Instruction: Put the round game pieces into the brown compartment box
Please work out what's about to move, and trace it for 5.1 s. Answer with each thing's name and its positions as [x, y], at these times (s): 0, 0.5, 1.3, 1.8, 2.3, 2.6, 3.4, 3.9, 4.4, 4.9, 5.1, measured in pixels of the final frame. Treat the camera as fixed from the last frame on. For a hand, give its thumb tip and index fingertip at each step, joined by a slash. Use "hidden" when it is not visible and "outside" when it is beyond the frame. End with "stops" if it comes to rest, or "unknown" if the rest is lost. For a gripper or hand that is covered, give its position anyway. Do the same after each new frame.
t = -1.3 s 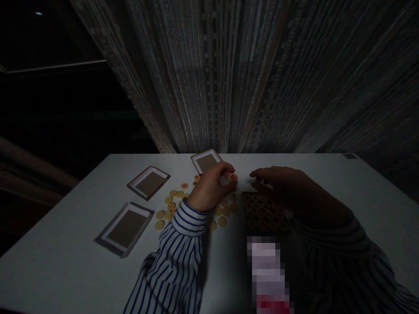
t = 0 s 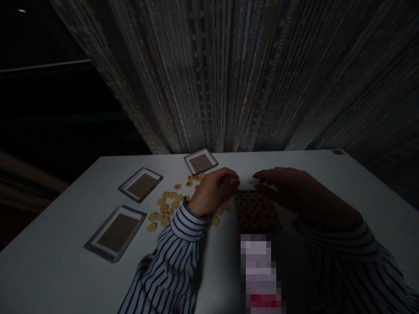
round wooden game piece with red character: [232, 181] [235, 183] [252, 188] [251, 188] hidden hidden hidden hidden hidden hidden hidden
left hand: [239, 185]/[239, 182] [243, 188]/[242, 186] [249, 189]/[252, 189] [250, 190]/[249, 185] [248, 188]/[246, 185] [240, 185]/[239, 183] [235, 186]/[233, 188] stops
right hand: [259, 185]/[253, 178] [260, 186]/[254, 179] [263, 192]/[254, 187] [258, 195]/[253, 192] [262, 198]/[257, 197] [264, 198]/[259, 197] [260, 200]/[259, 200] stops

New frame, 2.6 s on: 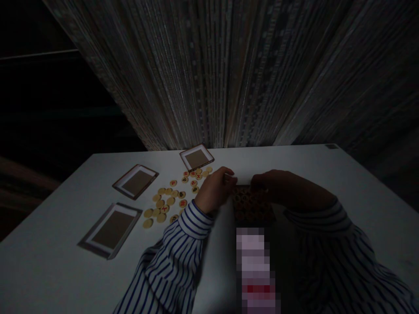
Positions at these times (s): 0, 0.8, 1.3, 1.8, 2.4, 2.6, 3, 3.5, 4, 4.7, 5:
left hand: [235, 180]/[234, 177] [231, 180]/[228, 182] [231, 181]/[228, 185] [231, 182]/[228, 185] [232, 182]/[228, 186] [232, 182]/[228, 185] [232, 182]/[228, 185] [220, 174]/[222, 178] [207, 166]/[208, 168] [188, 184]/[186, 185] [192, 184]/[190, 183]

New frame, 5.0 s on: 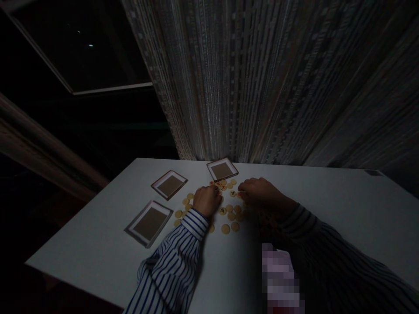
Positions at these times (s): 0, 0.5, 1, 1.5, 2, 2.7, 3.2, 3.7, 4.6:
round wooden game piece with red character: hidden hidden hidden [222, 187] [231, 189] [257, 193] [272, 193] stops
left hand: [221, 193]/[217, 192] [221, 192]/[218, 194] [220, 191]/[218, 190] [223, 187]/[223, 184] [233, 192]/[234, 186] [259, 197]/[260, 190] [274, 197]/[274, 192] [275, 196]/[275, 191] [274, 195]/[271, 193]
right hand: [242, 194]/[241, 193] [243, 196]/[242, 195] [245, 198]/[242, 196] [251, 195]/[248, 193] [263, 194]/[257, 192] [277, 195]/[270, 194] [281, 192]/[278, 192] [281, 194]/[278, 193] [277, 201]/[270, 194]

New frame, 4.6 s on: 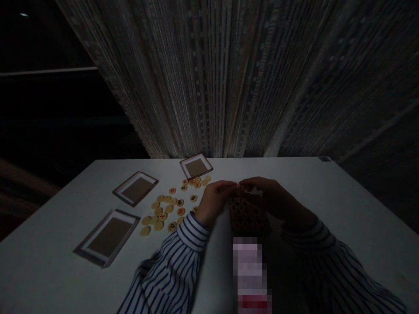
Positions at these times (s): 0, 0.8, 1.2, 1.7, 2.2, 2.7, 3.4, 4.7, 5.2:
left hand: [240, 189]/[238, 186] [234, 190]/[236, 186] [228, 193]/[231, 189] [229, 198]/[233, 194] [229, 201]/[236, 198] [228, 201]/[234, 198] [228, 201]/[234, 199] [228, 202]/[237, 201] [230, 203]/[240, 201]
right hand: [242, 194]/[237, 187] [245, 199]/[240, 193] [248, 204]/[243, 199] [244, 204]/[246, 204] [244, 205]/[246, 206] [245, 205]/[247, 206] [246, 205]/[247, 207] [256, 198]/[251, 197] [248, 205]/[248, 207]

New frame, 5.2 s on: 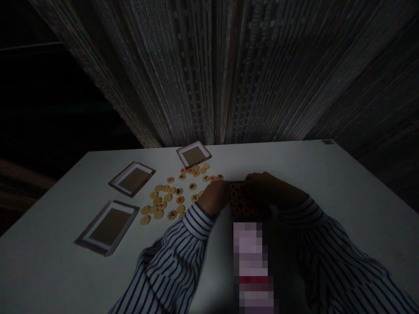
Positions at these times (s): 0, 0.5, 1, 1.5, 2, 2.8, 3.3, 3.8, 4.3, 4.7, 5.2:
left hand: [229, 190]/[239, 188] [230, 191]/[239, 188] [224, 187]/[230, 180] [218, 181]/[221, 182] [198, 218]/[200, 217] [190, 223]/[191, 216] [191, 226]/[194, 222] [182, 225]/[181, 218] [168, 212]/[164, 201] [174, 207]/[170, 198] [177, 202]/[175, 197]
right hand: [247, 192]/[247, 193] [247, 191]/[247, 194] [253, 181]/[250, 183] [261, 178]/[257, 180] [257, 209]/[253, 209] [247, 220]/[240, 217] [246, 221]/[240, 217] [240, 221]/[234, 217] [221, 210]/[219, 207] [203, 207]/[207, 209] [194, 203]/[195, 202]

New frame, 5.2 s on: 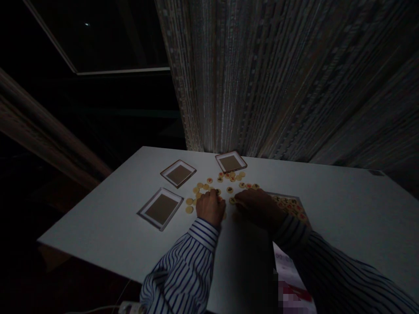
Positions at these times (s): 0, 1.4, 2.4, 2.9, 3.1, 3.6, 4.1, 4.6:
round wooden game piece with red character: hidden [238, 195] [290, 181] [289, 180] [291, 179] [289, 181] [290, 181] [290, 177]
left hand: [220, 200]/[216, 195] [239, 197]/[237, 189] [294, 185]/[294, 173] [293, 182]/[293, 174] [293, 183]/[292, 174] [290, 179]/[291, 176] [297, 180]/[296, 181] [294, 176]/[290, 176]
right hand: [239, 203]/[238, 203] [269, 196]/[263, 192] [311, 178]/[302, 177] [301, 179]/[294, 179] [300, 179]/[294, 179] [303, 180]/[295, 180] [301, 183]/[292, 181] [300, 180]/[293, 176]

